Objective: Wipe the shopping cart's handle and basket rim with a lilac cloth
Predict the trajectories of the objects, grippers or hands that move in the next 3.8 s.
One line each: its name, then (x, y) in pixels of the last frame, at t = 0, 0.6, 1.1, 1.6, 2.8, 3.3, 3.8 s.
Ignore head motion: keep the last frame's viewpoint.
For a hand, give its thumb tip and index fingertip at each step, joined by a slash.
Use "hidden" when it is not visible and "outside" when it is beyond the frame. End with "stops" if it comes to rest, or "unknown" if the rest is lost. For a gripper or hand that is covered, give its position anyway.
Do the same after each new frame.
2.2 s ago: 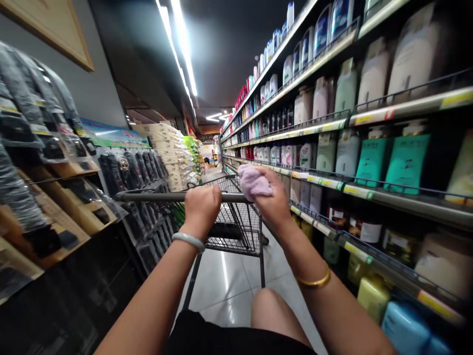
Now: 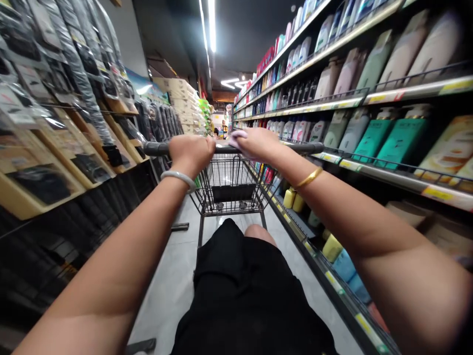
dark wire shopping cart: (228, 185) (228, 185) (228, 184) (220, 192) (220, 189) (213, 184) (218, 178)
lilac cloth: (237, 139) (214, 138) (184, 142) (193, 151) (248, 147) (306, 157) (190, 172)
right hand: (227, 141)/(231, 141) (217, 134)/(218, 135) (187, 141)/(190, 138) (190, 156)/(190, 141) (246, 153)/(244, 143) (296, 165)/(311, 151) (195, 176)/(184, 166)

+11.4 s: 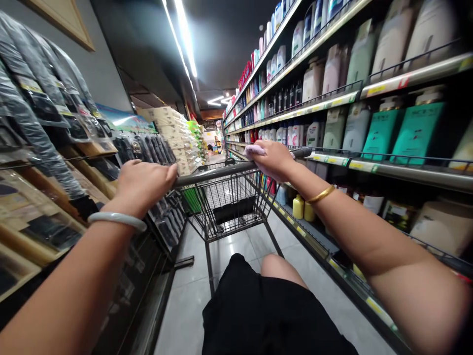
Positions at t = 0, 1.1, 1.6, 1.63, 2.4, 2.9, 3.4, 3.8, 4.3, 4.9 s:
dark wire shopping cart: (225, 200) (223, 197) (218, 204) (218, 204) (221, 205) (228, 202) (227, 205) (229, 203) (232, 206) (232, 211)
lilac cloth: (255, 151) (229, 157) (244, 157) (245, 158) (259, 160) (289, 149) (287, 161) (287, 173) (322, 164) (320, 188)
left hand: (182, 169)/(170, 184) (208, 163)/(211, 171) (233, 163)/(238, 160) (235, 162)/(240, 157) (231, 184)/(232, 176) (249, 185)/(255, 174) (259, 181)/(261, 171) (243, 182)/(238, 187) (251, 184)/(246, 188) (257, 186)/(250, 190)
right hand: (252, 153)/(256, 156) (226, 163)/(230, 166) (235, 162)/(241, 164) (236, 163)/(244, 164) (252, 161)/(263, 163) (275, 158)/(278, 157) (278, 166)/(283, 165) (289, 174)/(282, 170) (316, 171)/(311, 163) (321, 188)/(318, 177)

